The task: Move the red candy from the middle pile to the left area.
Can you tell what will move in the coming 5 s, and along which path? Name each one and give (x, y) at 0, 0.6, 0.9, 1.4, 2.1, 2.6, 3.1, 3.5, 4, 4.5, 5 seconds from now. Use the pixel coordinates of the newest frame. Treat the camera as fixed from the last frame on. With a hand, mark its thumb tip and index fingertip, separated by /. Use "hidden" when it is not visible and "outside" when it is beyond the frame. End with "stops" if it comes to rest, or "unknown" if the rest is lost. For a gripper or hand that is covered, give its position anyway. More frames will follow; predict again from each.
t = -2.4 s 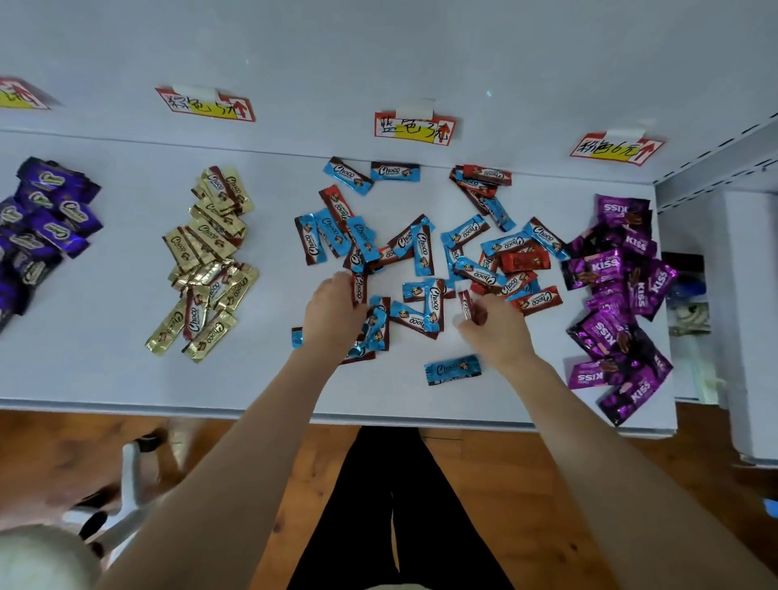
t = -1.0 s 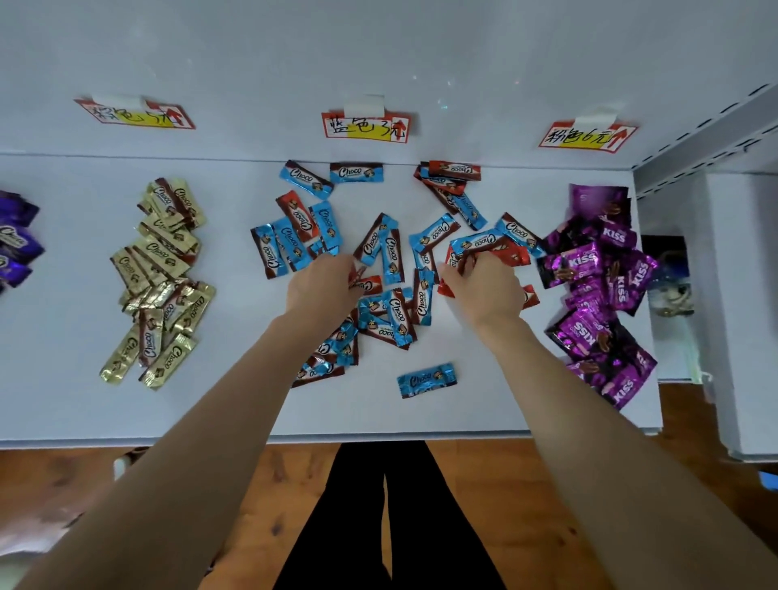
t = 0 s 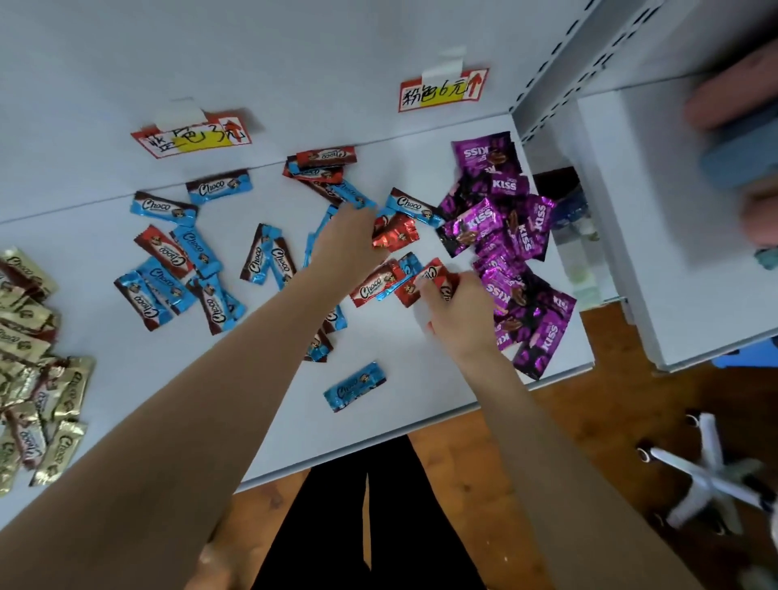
bunch of red Choco candy bars: (378, 231) (365, 281) (356, 283) (258, 287) (124, 353) (124, 351) (165, 237) (181, 258) (175, 261) (185, 268) (181, 268)
bunch of red Choco candy bars: (435, 281) (437, 264) (440, 227) (385, 238) (283, 340) (271, 328) (337, 224) (321, 169) (317, 179) (301, 186) (324, 151)
pile of blue Choco candy bars: (267, 268) (267, 268) (267, 268) (267, 268) (267, 268) (293, 278) (309, 289) stops
left hand: (387, 240)/(371, 228) (372, 286)/(355, 275) (350, 289)/(340, 284) (275, 289)/(266, 303) (127, 361)/(123, 336) (119, 352)/(114, 337) (161, 237)/(145, 248) (189, 271)/(168, 276) (184, 268)/(176, 281) (198, 269)/(188, 285) (197, 275)/(198, 275)
right hand: (424, 272)/(441, 277) (429, 264)/(432, 269) (426, 225)/(425, 238) (372, 237)/(390, 230) (269, 349)/(273, 343) (254, 340)/(261, 306) (322, 232)/(325, 222) (311, 174)/(322, 155) (314, 188)/(324, 174) (308, 192)/(313, 185) (320, 154)/(331, 146)

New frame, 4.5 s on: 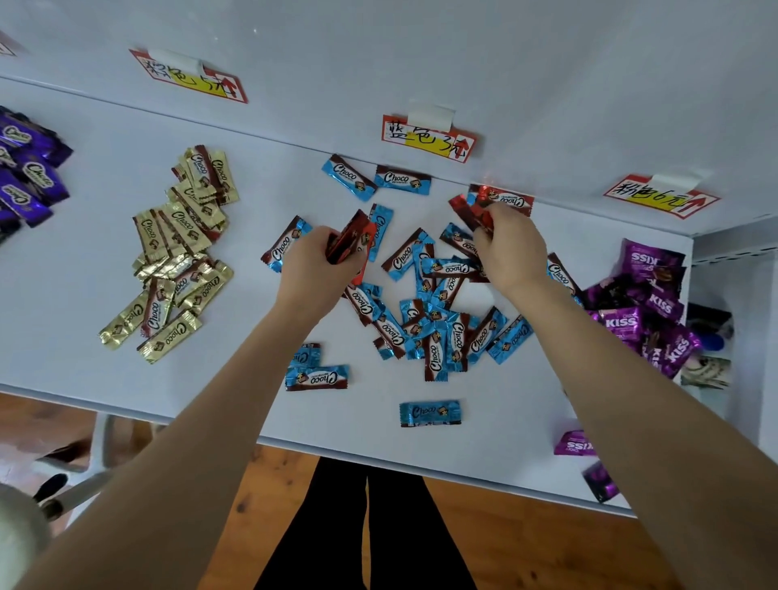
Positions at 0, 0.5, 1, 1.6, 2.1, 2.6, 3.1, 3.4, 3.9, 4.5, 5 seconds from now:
bunch of red Choco candy bars: (351, 238) (349, 237) (335, 248) (330, 260) (322, 269) (340, 293) (331, 295) (279, 323) (311, 335) (315, 273) (356, 196)
bunch of red Choco candy bars: (473, 214) (511, 194) (485, 208) (474, 231) (439, 223) (555, 234) (545, 271) (480, 297) (445, 379) (481, 270) (473, 236)
pile of blue Choco candy bars: (434, 304) (434, 304) (434, 304) (434, 304) (434, 304) (434, 304) (439, 300) (411, 295) (400, 297) (393, 291) (393, 295)
left hand: (360, 244)/(347, 254) (359, 250)/(357, 249) (338, 263)/(340, 252) (337, 275)/(334, 263) (327, 284)/(327, 271) (346, 299)/(345, 289) (337, 301)/(337, 296) (282, 326)/(283, 322) (310, 338)/(317, 332) (308, 282)/(317, 253) (349, 198)/(359, 162)
right hand: (478, 222)/(482, 217) (508, 196)/(517, 192) (481, 216)/(493, 203) (466, 236)/(477, 231) (413, 234)/(442, 222) (543, 234)/(548, 243) (526, 267)/(527, 277) (461, 295)/(466, 303) (430, 370)/(435, 386) (468, 270)/(483, 270) (458, 232)/(475, 228)

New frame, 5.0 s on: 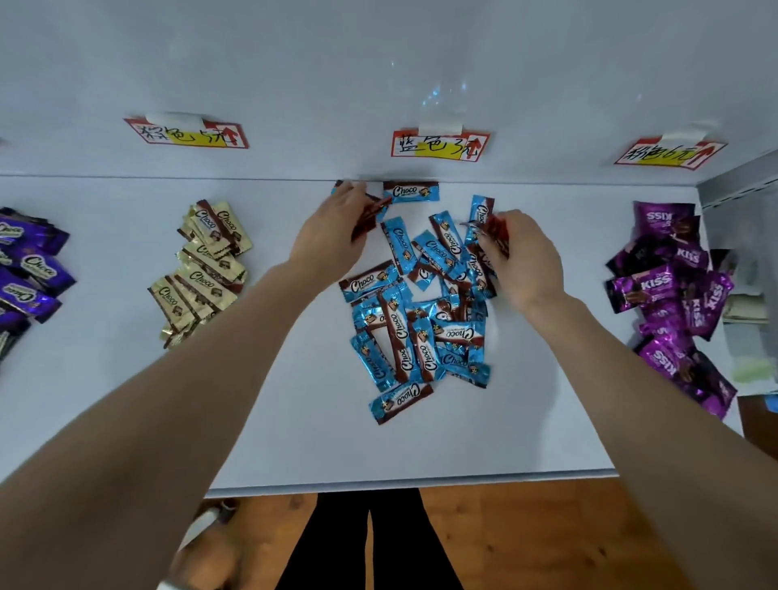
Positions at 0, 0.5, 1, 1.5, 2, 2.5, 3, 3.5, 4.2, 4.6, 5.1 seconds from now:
bunch of red Choco candy bars: (370, 217) (397, 239) (207, 354) outside outside outside outside outside outside outside outside
bunch of red Choco candy bars: (495, 231) (495, 239) (456, 227) outside hidden hidden outside outside outside outside outside
pile of blue Choco candy bars: (425, 307) (426, 309) (403, 288) stops
left hand: (364, 221)/(365, 183) (387, 248)/(395, 221) (224, 365)/(216, 365) outside unknown
right hand: (481, 230)/(494, 223) (479, 239)/(495, 234) (433, 221)/(445, 204) outside/(17, 335) outside outside outside outside outside outside outside

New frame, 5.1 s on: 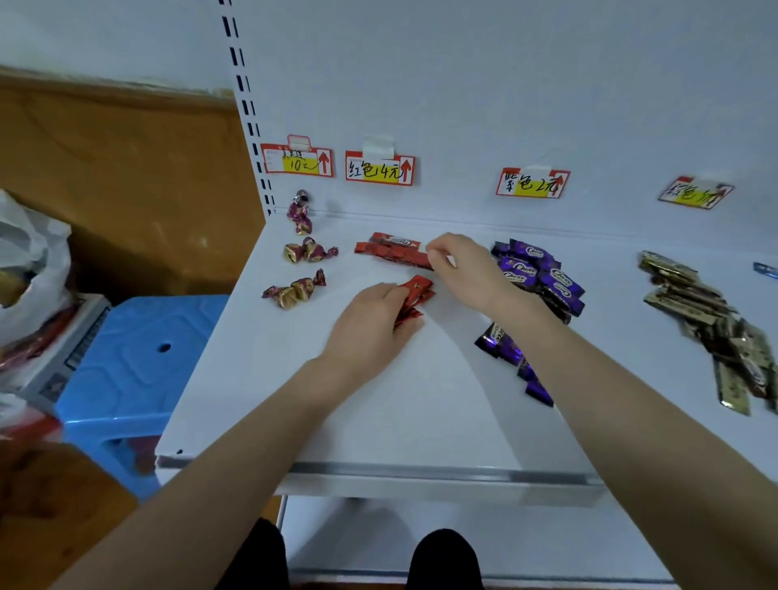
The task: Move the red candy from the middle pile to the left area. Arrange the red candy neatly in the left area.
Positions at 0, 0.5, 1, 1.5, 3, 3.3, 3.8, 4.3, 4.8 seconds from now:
bunch of red Choco candy bars: (412, 298) (375, 309) stops
magenta and gold twist-wrapped candy: (295, 252) (295, 252) (295, 252) (295, 252) (265, 237) (263, 235) (254, 232) (241, 231) (250, 231)
magenta and gold twist-wrapped candy: (319, 253) (319, 253) (319, 253) (319, 253) (319, 253) (319, 260) (318, 231) (316, 226) (312, 222)
left hand: (419, 312)/(407, 300) (352, 360)/(336, 312) (178, 481)/(172, 405) (258, 265)/(256, 243) (264, 245)/(267, 226) (264, 251)/(267, 233) (260, 248)/(260, 232) (253, 247)/(252, 230) (257, 243)/(254, 225)
right hand: (431, 250)/(424, 252) (467, 297)/(460, 277) (340, 410)/(340, 366) (327, 248)/(329, 247) (326, 211)/(323, 213) (310, 236)/(336, 256) (310, 236)/(327, 222) (300, 230)/(317, 213) (309, 228)/(315, 206)

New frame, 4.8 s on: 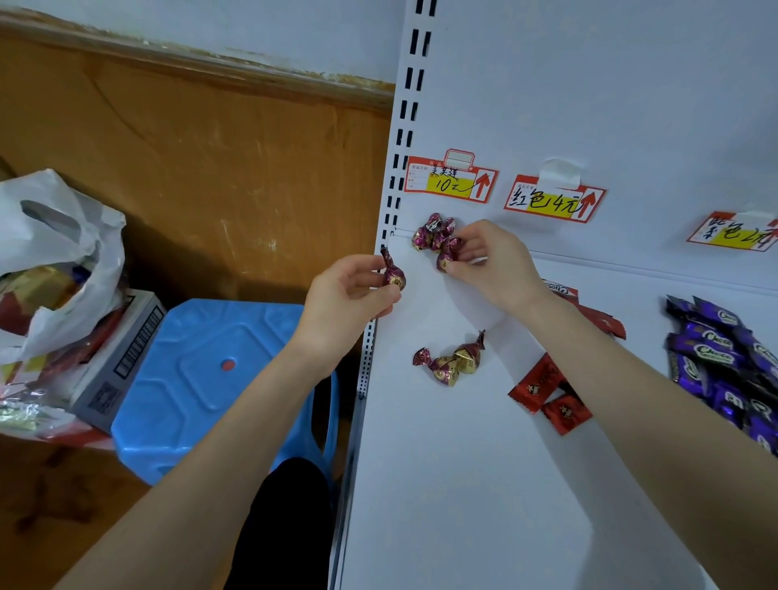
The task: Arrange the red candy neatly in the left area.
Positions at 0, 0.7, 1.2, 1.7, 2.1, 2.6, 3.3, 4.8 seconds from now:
magenta and gold twist-wrapped candy: (393, 271) (420, 248) stops
magenta and gold twist-wrapped candy: (438, 367) (438, 367) (438, 367) (438, 367) (438, 367) (417, 354) (406, 309) (425, 264)
magenta and gold twist-wrapped candy: (468, 355) (468, 355) (468, 355) (468, 355) (467, 356) (495, 326) (468, 297) (447, 263)
left hand: (396, 286)/(389, 260) (416, 256)/(420, 243) (416, 254)/(422, 240) (406, 255)/(405, 243) (461, 382)/(435, 327) (432, 355)/(442, 340) (408, 320)/(402, 299) (425, 276)/(424, 263)
right hand: (444, 263)/(450, 234) (450, 263)/(454, 237) (447, 259)/(450, 237) (480, 260)/(479, 251) (481, 350)/(463, 318) (501, 331)/(499, 329) (483, 287)/(460, 270) (448, 273)/(454, 243)

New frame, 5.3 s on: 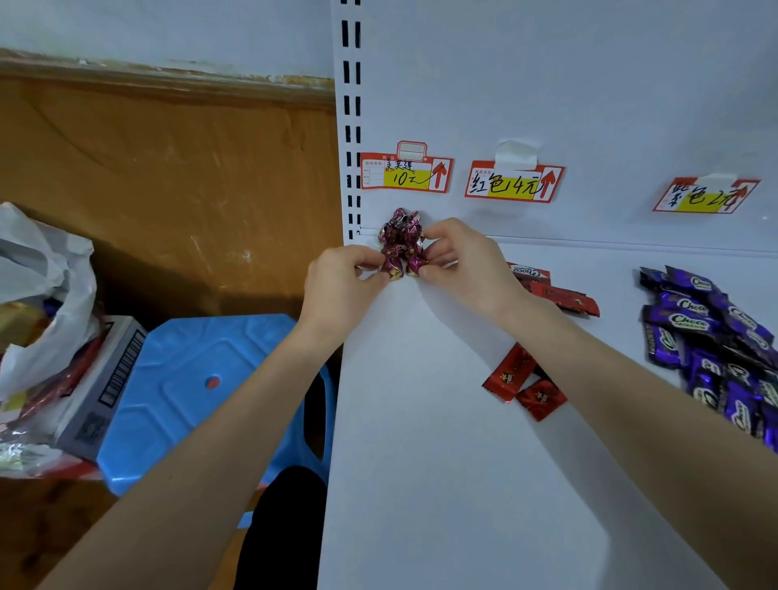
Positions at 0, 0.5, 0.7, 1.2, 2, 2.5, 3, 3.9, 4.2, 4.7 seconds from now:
left hand: (383, 267)/(383, 256) (379, 264)/(386, 253) (383, 264)/(386, 254) (369, 238)/(371, 221) (393, 269)/(387, 237) (374, 256)/(387, 233) (364, 252)/(373, 232) (389, 262)/(384, 259) (370, 267)/(367, 251) (400, 399)/(396, 401)
right hand: (420, 267)/(420, 234) (422, 268)/(421, 239) (416, 267)/(422, 248) (413, 265)/(419, 230) (414, 272)/(409, 252) (417, 272)/(412, 264) (419, 272)/(414, 266) (419, 269)/(415, 262) (441, 261)/(434, 252) (557, 380)/(547, 384)

